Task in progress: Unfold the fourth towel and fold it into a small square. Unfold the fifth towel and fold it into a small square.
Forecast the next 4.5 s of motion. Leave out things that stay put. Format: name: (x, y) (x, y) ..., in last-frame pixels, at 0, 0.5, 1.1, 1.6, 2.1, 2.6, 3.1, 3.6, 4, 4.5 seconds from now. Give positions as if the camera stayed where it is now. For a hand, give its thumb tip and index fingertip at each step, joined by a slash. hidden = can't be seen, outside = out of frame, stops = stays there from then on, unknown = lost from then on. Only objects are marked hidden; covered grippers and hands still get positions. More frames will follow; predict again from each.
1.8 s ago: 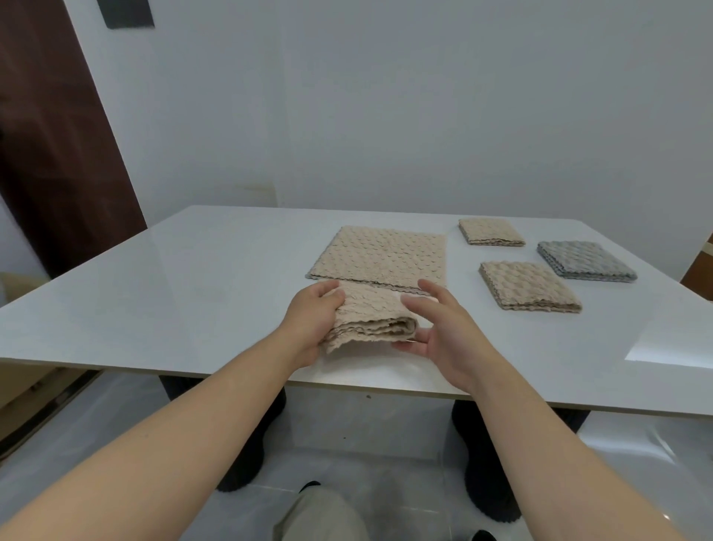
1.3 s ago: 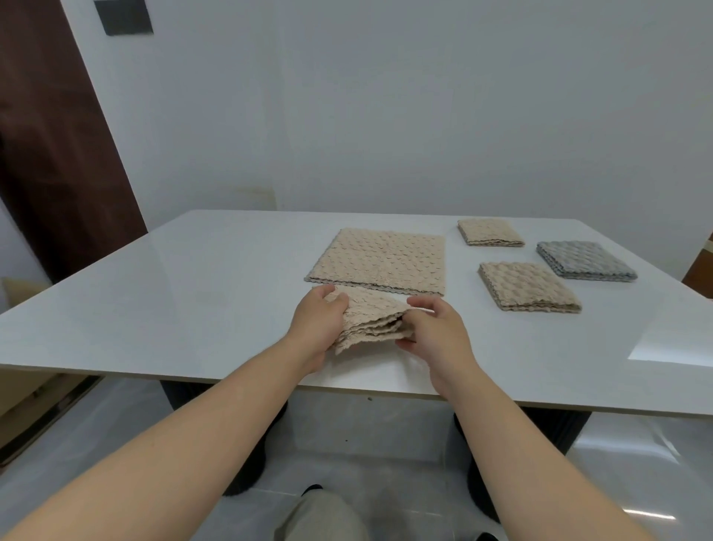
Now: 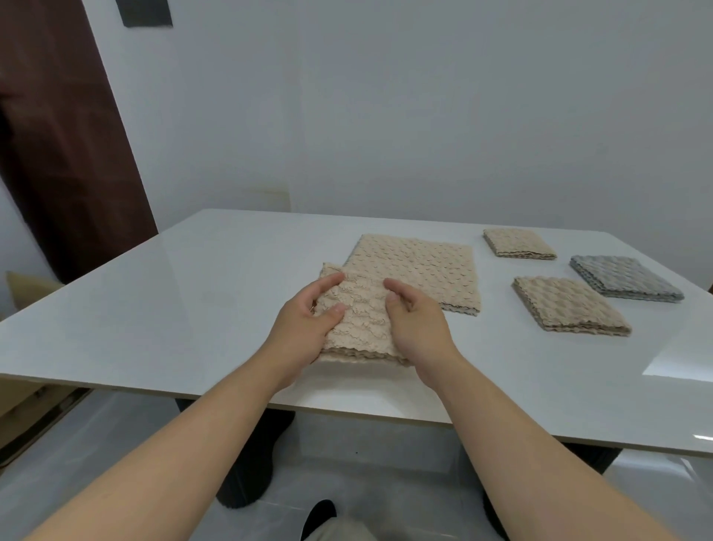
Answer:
beige textured towel: (361, 316) (313, 263) (285, 229) (281, 235) stops
left hand: (343, 304)/(344, 272) (298, 258)/(303, 237) (275, 229)/(280, 215) (264, 209)/(269, 197) (274, 229)/(271, 221) (263, 213)/(259, 207) (337, 249)/(348, 232) (364, 268)/(367, 265) (355, 271)/(354, 270) (360, 268)/(366, 250)
right hand: (392, 293)/(384, 279) (340, 244)/(337, 238) (304, 229)/(304, 229) (298, 220)/(299, 213) (299, 235)/(302, 235) (303, 224)/(309, 224) (372, 238)/(358, 236) (468, 274)/(459, 271) (472, 276)/(476, 293) (468, 275)/(475, 271)

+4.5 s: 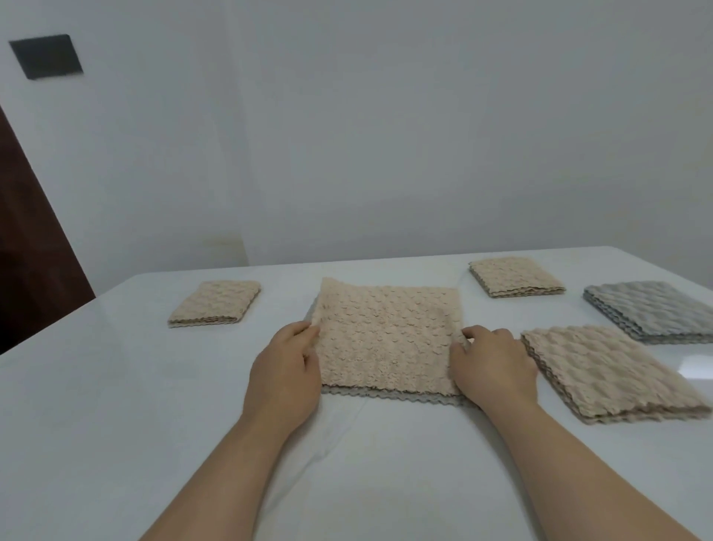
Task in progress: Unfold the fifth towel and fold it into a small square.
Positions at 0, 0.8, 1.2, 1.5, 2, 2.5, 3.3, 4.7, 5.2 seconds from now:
beige textured towel: (387, 338) (387, 337) (381, 339) (378, 317) (392, 329) (386, 362) (378, 369) (379, 356) (377, 357)
left hand: (306, 349)/(315, 320) (309, 331)/(319, 314) (313, 358)/(318, 308) (316, 341)/(326, 337) (332, 329)/(323, 350) (336, 332)/(333, 350) (318, 348)/(314, 339) (291, 320)/(274, 293) (288, 316)/(278, 317)
right hand: (459, 339)/(466, 328) (452, 314)/(437, 299) (454, 349)/(435, 305) (429, 321)/(437, 319) (444, 308)/(471, 343) (457, 314)/(448, 307) (455, 354)/(435, 307) (453, 302)/(462, 337) (454, 316)/(450, 311)

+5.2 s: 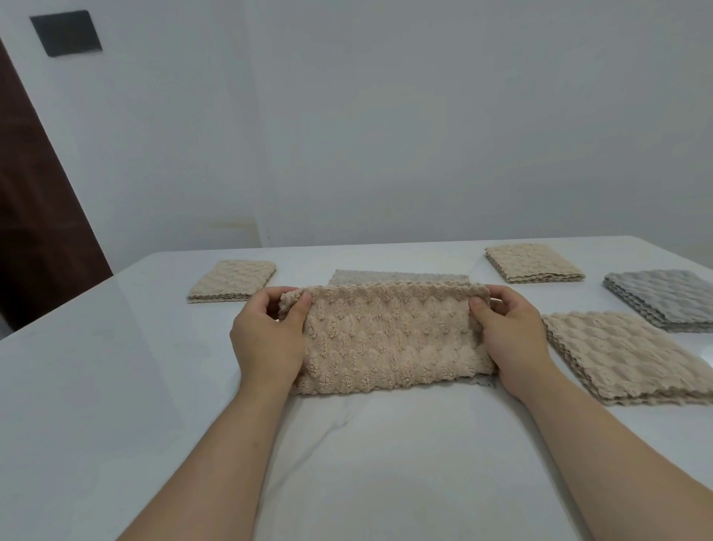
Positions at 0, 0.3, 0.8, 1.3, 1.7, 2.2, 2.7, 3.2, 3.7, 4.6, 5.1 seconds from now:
beige textured towel: (392, 338) (392, 336) (395, 339) (392, 337) (391, 287) (387, 326) (383, 344) (386, 364) (388, 373) (386, 372) (392, 372)
left hand: (308, 291)/(297, 293) (302, 294)/(300, 288) (296, 305)/(300, 282) (291, 300)/(296, 293) (295, 292)/(300, 282) (302, 333)/(305, 318) (301, 355)/(324, 327) (292, 357)/(308, 356) (334, 339)/(341, 317) (363, 347)/(353, 321) (320, 339)/(285, 326)
right hand: (473, 297)/(469, 292) (480, 298)/(476, 290) (488, 294)/(482, 291) (489, 299)/(474, 285) (491, 292)/(487, 284) (475, 312)/(474, 325) (458, 318)/(462, 327) (477, 359)/(472, 358) (452, 339)/(460, 342) (407, 339)/(419, 319) (460, 324)/(495, 310)

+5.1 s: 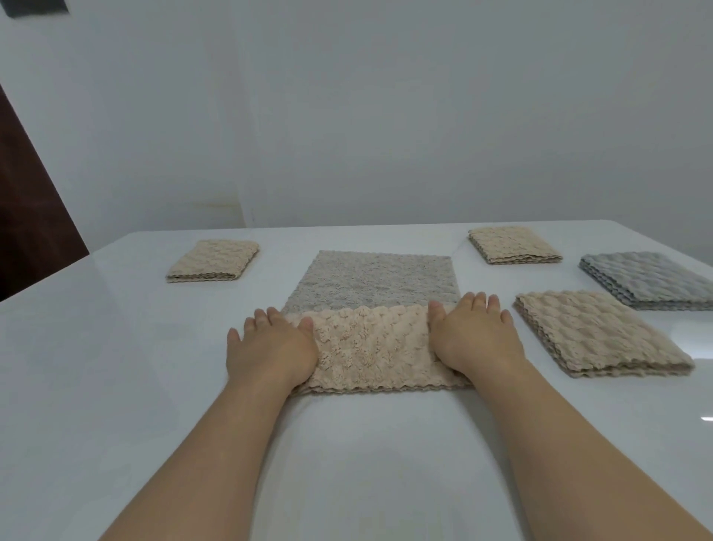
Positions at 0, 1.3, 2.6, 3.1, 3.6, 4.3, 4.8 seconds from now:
beige textured towel: (372, 349) (369, 348) (369, 333) (365, 331) (356, 348) (354, 348) (372, 327)
left hand: (301, 316)/(266, 305) (285, 316)/(276, 309) (270, 266)/(256, 260) (309, 266)/(288, 260) (338, 281)/(322, 267) (344, 281)/(333, 264) (346, 301)/(350, 297)
right hand: (439, 302)/(474, 289) (451, 311)/(450, 299) (454, 273)/(447, 270) (414, 276)/(398, 266) (371, 314)/(348, 287) (351, 305)/(350, 279) (384, 264)/(397, 260)

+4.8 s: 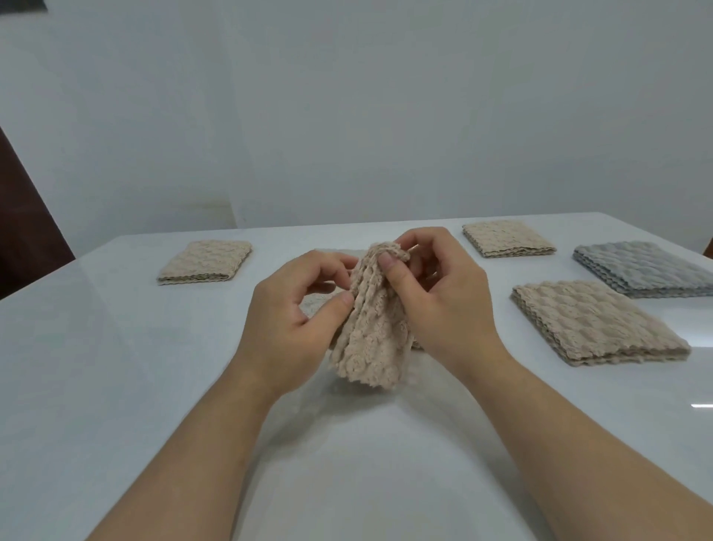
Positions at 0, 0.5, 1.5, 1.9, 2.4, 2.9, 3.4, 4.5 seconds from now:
beige textured towel: (372, 320) (379, 307) (376, 311) (364, 321) (370, 331) (350, 314) (362, 327) (368, 309)
left hand: (346, 295)/(349, 290) (359, 287)/(359, 280) (351, 297)/(354, 254) (324, 302)/(336, 267) (357, 276)/(354, 279) (317, 258)/(320, 272) (321, 280)/(326, 297) (332, 290)/(337, 281)
right hand: (383, 256)/(396, 252) (399, 246)/(410, 243) (396, 244)/(410, 242) (365, 268)/(377, 261) (376, 265)/(387, 258) (379, 262)/(384, 295) (386, 287)/(379, 319) (405, 262)/(393, 281)

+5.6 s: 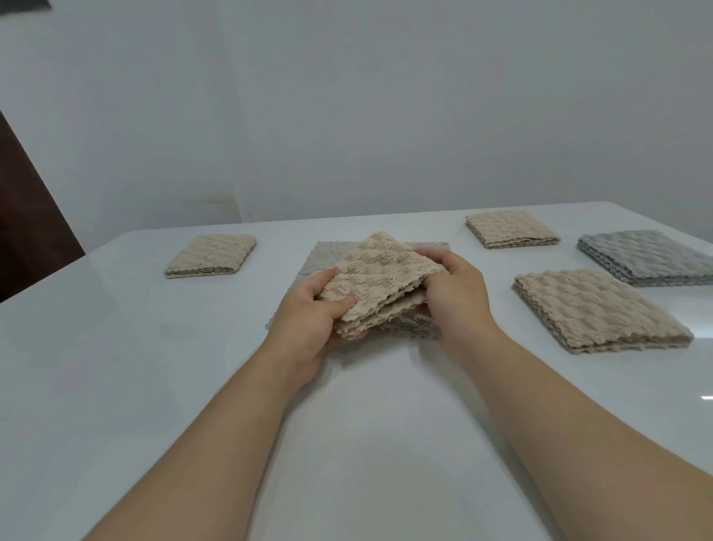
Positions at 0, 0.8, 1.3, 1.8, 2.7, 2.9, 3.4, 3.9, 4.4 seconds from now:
beige textured towel: (380, 284) (370, 277) (362, 280) (376, 289) (373, 317) (372, 319) (376, 316) (368, 318) (370, 307)
left hand: (354, 302)/(337, 273) (324, 302)/(327, 270) (323, 298)/(324, 249) (344, 303)/(349, 250) (340, 247)/(340, 269) (332, 246)/(329, 282) (344, 263)/(357, 275) (321, 270)/(327, 295) (322, 259)/(322, 289)
right hand: (430, 290)/(405, 254) (420, 283)/(398, 282) (414, 258)/(392, 277) (423, 250)/(429, 287) (415, 235)/(405, 277) (414, 238)/(409, 273) (423, 239)/(418, 269) (406, 257)/(405, 282) (407, 253)/(412, 272)

